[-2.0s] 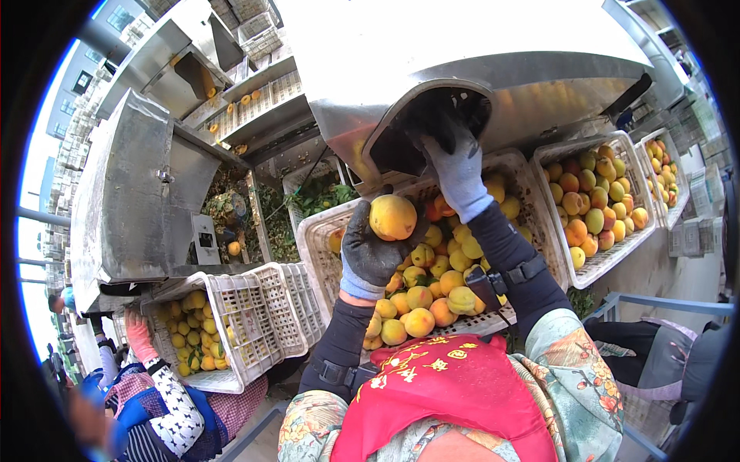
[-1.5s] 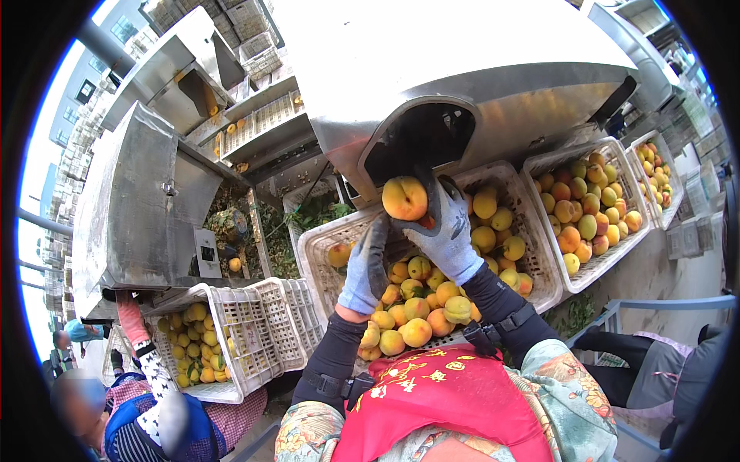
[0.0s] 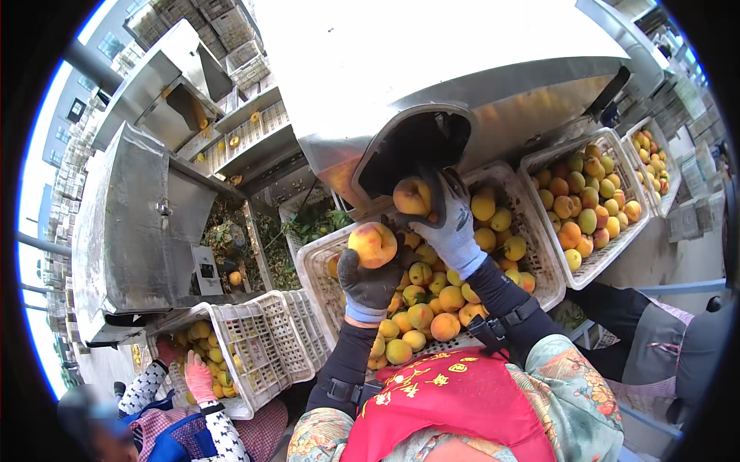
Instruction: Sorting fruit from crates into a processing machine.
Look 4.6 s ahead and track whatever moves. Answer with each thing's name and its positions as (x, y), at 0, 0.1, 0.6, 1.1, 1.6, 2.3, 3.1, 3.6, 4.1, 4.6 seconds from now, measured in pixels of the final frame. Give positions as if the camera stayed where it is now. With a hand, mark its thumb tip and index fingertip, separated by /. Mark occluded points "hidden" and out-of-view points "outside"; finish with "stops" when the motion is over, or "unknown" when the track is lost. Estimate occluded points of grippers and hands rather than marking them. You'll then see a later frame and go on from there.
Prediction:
orange peach: (413, 195) (404, 173) hidden hidden hidden hidden hidden hidden hidden hidden
blushed yellow peach: (372, 245) (377, 237) (388, 216) (395, 144) hidden hidden hidden hidden hidden hidden
red-orange peach: hidden hidden hidden hidden hidden (369, 234) (382, 229) (391, 166) hidden hidden
large red-orange peach: (445, 326) (445, 326) (445, 326) (445, 326) (445, 326) (445, 326) (445, 326) (445, 326) (447, 312) (392, 241)
left hand: (347, 250)/(377, 217) (350, 247)/(375, 219) (375, 229)/(386, 206) (411, 315)/(399, 289) (385, 337)/(395, 316) (350, 246)/(381, 217) (387, 237)/(373, 211) (448, 328)/(453, 295) (442, 325)/(448, 291) (360, 253)/(404, 236)
right hand: (408, 222)/(426, 163) (397, 190)/(417, 145) (388, 245)/(401, 184) (391, 169)/(408, 122) (455, 299)/(438, 278) (415, 241)/(419, 181) (383, 220)/(396, 158) (385, 183)/(406, 134) (466, 272)/(453, 245) (438, 244)/(432, 211)

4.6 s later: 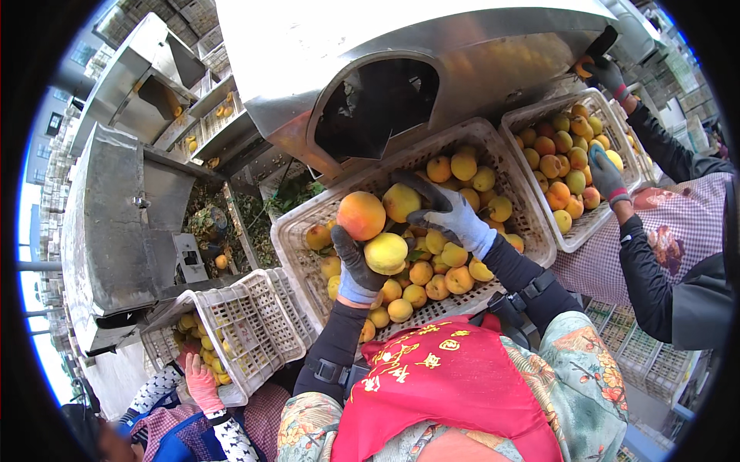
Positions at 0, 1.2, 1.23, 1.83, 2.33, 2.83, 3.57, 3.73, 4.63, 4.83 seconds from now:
large red-orange peach: (361, 215) (330, 209) (330, 210) (338, 203) (372, 143) hidden hidden hidden hidden hidden
yellow peach: (385, 253) (364, 240) (364, 240) (357, 247) (361, 239) (350, 206) (358, 98) hidden hidden hidden
yellow peach with red patch: hidden hidden hidden hidden hidden hidden hidden hidden (389, 274) (407, 270)
left hand: (331, 231)/(379, 209) (321, 233)/(340, 202) (324, 232)/(340, 203) (333, 225)/(345, 196) (349, 213)/(337, 188) (319, 204)/(344, 187) (406, 281)/(392, 249) (404, 292)/(390, 257) (391, 255)/(396, 241) (417, 269)/(413, 228)
right hand: (414, 215)/(405, 180) (365, 178)/(383, 131) (364, 176)/(384, 130) (361, 193)/(366, 147) (378, 178)/(400, 123) (365, 135)/(373, 103) (363, 129)/(376, 81) (416, 169)/(418, 128) (455, 202)/(448, 164) (446, 211)/(432, 168)

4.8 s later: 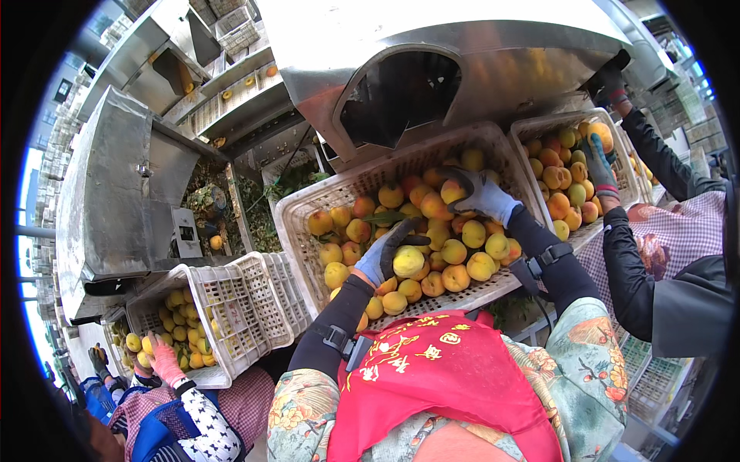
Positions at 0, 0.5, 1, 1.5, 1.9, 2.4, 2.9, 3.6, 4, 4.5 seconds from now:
yellow peach with red patch: (408, 262) (379, 233) (375, 219) (368, 177) (385, 132) hidden hidden hidden hidden hidden
yellow-orange peach: (454, 191) (405, 200) (393, 147) hidden hidden hidden hidden hidden hidden hidden
blushed yellow peach: hidden hidden hidden hidden hidden (427, 223) (392, 209) (347, 199) (364, 181) hidden
yellow peach: hidden hidden hidden hidden hidden (490, 182) (427, 202) (386, 127) hidden hidden
left hand: (419, 262)/(419, 221) (386, 188)/(393, 177) (344, 174)/(374, 172) (371, 196)/(363, 169) (399, 224)/(385, 200) (437, 231)/(428, 201) (359, 195)/(409, 186) (314, 192)/(351, 184) (322, 158)/(374, 157) (411, 253)/(397, 223)
right hand: (452, 209)/(444, 166) (404, 227)/(401, 163) (390, 171)/(407, 120) (371, 207)/(374, 147) (379, 151)/(403, 102) (473, 215)/(461, 188) (432, 221)/(430, 170) (378, 150)/(411, 104) (360, 211)/(373, 148) (375, 121)/(398, 82)

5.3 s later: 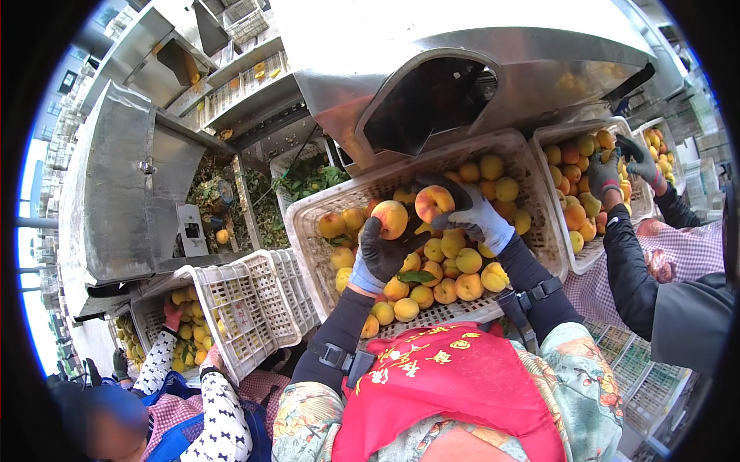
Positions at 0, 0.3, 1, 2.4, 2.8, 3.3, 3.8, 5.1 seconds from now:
red-orange peach: (435, 204) (421, 182) hidden hidden hidden hidden hidden hidden
blushed yellow peach: (388, 219) (381, 200) (378, 185) hidden hidden hidden hidden hidden
yellow-orange peach: hidden hidden hidden (428, 209) (415, 191) (413, 153) hidden hidden
large orange peach: hidden hidden hidden (399, 211) (372, 209) (370, 194) (383, 195) hidden
left hand: (373, 218)/(403, 206) (353, 204)/(394, 184) (350, 186)/(383, 174) (376, 212)/(406, 197) (339, 220)/(388, 189) (347, 211)/(386, 177) (363, 206)/(397, 179) (432, 229)/(436, 218)
right hand: (436, 222)/(429, 183) (411, 214)/(439, 147) (378, 216)/(389, 154) (433, 230)/(425, 181) (407, 216)/(424, 159) (410, 183)/(426, 125) (386, 193)/(405, 128) (452, 267)/(449, 231)

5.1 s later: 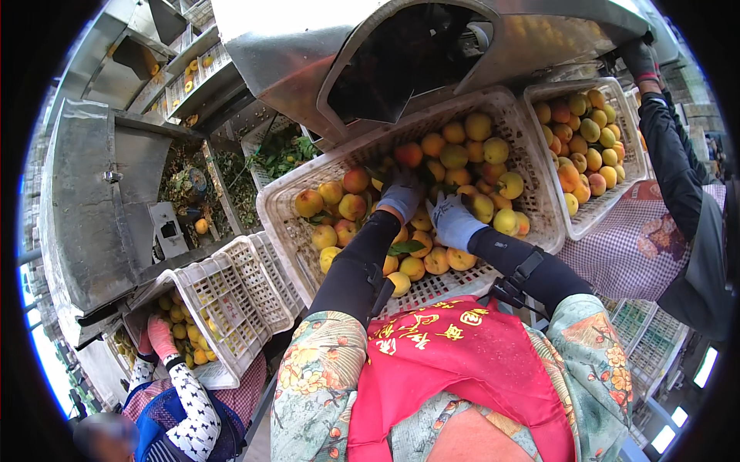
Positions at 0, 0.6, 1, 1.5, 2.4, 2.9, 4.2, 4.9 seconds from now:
blushed yellow peach: hidden (406, 192) (387, 116) hidden hidden hidden hidden hidden
yellow peach: hidden (358, 203) (340, 190) (355, 182) hidden hidden hidden hidden
red-orange peach with leaf: hidden hidden hidden hidden hidden (362, 210) (366, 184) (362, 70)
left hand: (413, 196)/(416, 183) (356, 226)/(360, 170) (347, 205)/(334, 160) (322, 178)/(353, 152) (402, 235)/(388, 209) (330, 213)/(370, 178) (373, 200)/(346, 159) (338, 201)/(330, 196)
right hand: (438, 234)/(431, 197) (400, 224)/(414, 146) (369, 145)/(402, 82) (354, 206)/(360, 124) (433, 231)/(420, 199) (401, 226)/(418, 151) (366, 218)/(363, 143) (370, 94)/(371, 44)

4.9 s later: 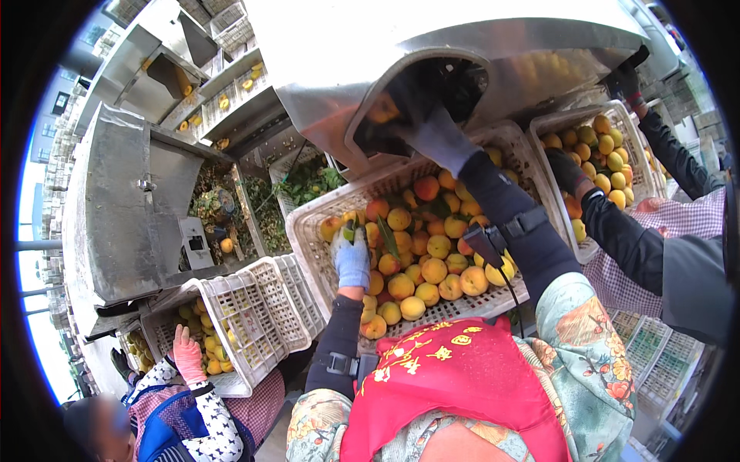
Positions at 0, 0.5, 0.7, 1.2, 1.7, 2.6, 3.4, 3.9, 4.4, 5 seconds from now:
yellow-orange peach: hidden hidden (402, 215) (414, 195) (393, 193) hidden hidden hidden hidden hidden
yellow-orange peach: hidden hidden hidden hidden hidden hidden (414, 217) (406, 155) hidden hidden
left hand: (360, 229)/(353, 224) (374, 241)/(362, 222) (378, 237)/(375, 222) (376, 226)/(367, 214) (399, 217)/(395, 192) (385, 252)/(371, 229) (396, 223)/(391, 200) (400, 244)/(385, 222) (433, 238)/(418, 210) (330, 236)/(366, 224)
right hand: (390, 131)/(390, 87) (392, 229)/(404, 207) (396, 225)/(403, 203) (442, 190)/(408, 178) (386, 226)/(410, 162) (397, 201)/(385, 182) (418, 237)/(418, 192) (391, 182)/(424, 126) (425, 198)/(423, 173) (374, 231)/(381, 190)

